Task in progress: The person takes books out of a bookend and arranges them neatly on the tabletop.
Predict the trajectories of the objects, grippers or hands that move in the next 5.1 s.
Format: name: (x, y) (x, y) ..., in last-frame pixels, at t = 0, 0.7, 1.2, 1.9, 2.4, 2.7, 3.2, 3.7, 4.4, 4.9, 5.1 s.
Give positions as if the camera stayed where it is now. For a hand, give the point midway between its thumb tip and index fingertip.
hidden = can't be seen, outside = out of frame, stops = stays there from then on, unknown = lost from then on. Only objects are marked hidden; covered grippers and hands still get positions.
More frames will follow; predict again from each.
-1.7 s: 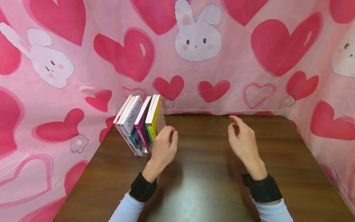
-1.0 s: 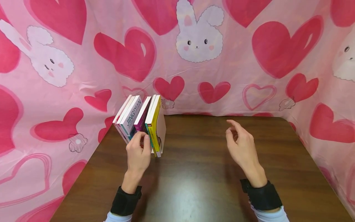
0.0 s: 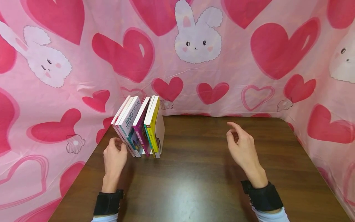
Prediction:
pink book with crab and houses cover: (119, 124) (119, 124) (119, 124) (119, 125) (118, 126) (117, 127) (117, 128) (117, 131) (117, 133) (117, 135) (117, 136)

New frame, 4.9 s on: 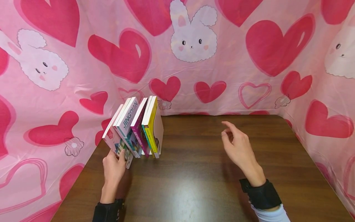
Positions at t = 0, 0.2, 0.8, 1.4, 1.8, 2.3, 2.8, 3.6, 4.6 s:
pink book with crab and houses cover: (115, 136) (115, 137) (114, 138) (112, 139) (110, 140) (108, 142) (107, 144) (101, 148) (99, 151)
left hand: (119, 148) (119, 149) (115, 151) (112, 152) (110, 154) (107, 158) (104, 162) (97, 167) (96, 171)

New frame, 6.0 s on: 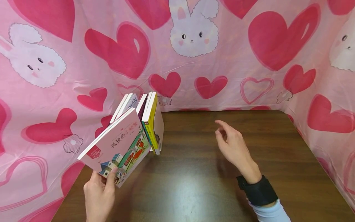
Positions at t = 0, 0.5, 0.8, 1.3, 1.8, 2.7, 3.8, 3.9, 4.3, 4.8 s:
pink book with crab and houses cover: (119, 147) (127, 145) (133, 144) (140, 141) (147, 140) (156, 139) (172, 141) (173, 140) (180, 139) (188, 137)
left hand: (111, 167) (120, 165) (125, 162) (132, 158) (138, 155) (144, 148) (159, 146) (161, 145) (168, 142) (174, 138)
right hand: (217, 127) (212, 129) (209, 131) (197, 134) (178, 134) (177, 133) (189, 137) (191, 137) (196, 137) (203, 135)

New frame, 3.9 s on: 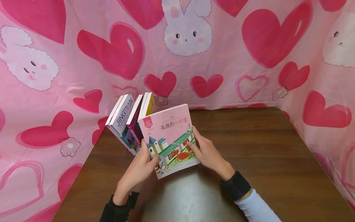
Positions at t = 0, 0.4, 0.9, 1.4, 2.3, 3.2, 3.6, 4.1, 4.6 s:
pink book with crab and houses cover: (170, 141) (177, 139) (185, 137) (191, 139) (199, 141) (201, 146) stops
left hand: (158, 146) (165, 142) (171, 138) (175, 137) (181, 138) (185, 142) (186, 143) stops
right hand: (188, 137) (193, 136) (200, 134) (204, 135) (211, 142) (211, 147) (211, 147) unknown

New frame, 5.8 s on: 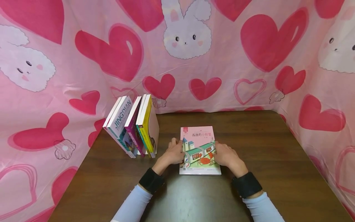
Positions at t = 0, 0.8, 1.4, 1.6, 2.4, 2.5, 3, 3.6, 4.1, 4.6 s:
left hand: (184, 148) (171, 156) (151, 161) (140, 163) (118, 145) (118, 144) (118, 142) (115, 140) (116, 141) (114, 144)

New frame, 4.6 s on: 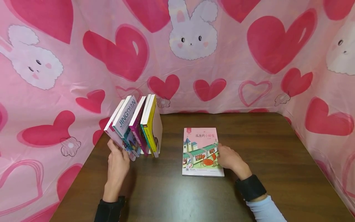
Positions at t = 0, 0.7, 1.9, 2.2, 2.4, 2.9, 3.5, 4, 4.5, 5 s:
pink book with purple cartoon cover: (114, 129) (114, 130) (116, 133) (115, 134) (116, 134) (114, 135) (114, 136) (114, 137) (113, 139) (111, 141)
left hand: (118, 143) (118, 143) (123, 143) (122, 144) (122, 144) (120, 146) (118, 147) (116, 149) (114, 151) (112, 154)

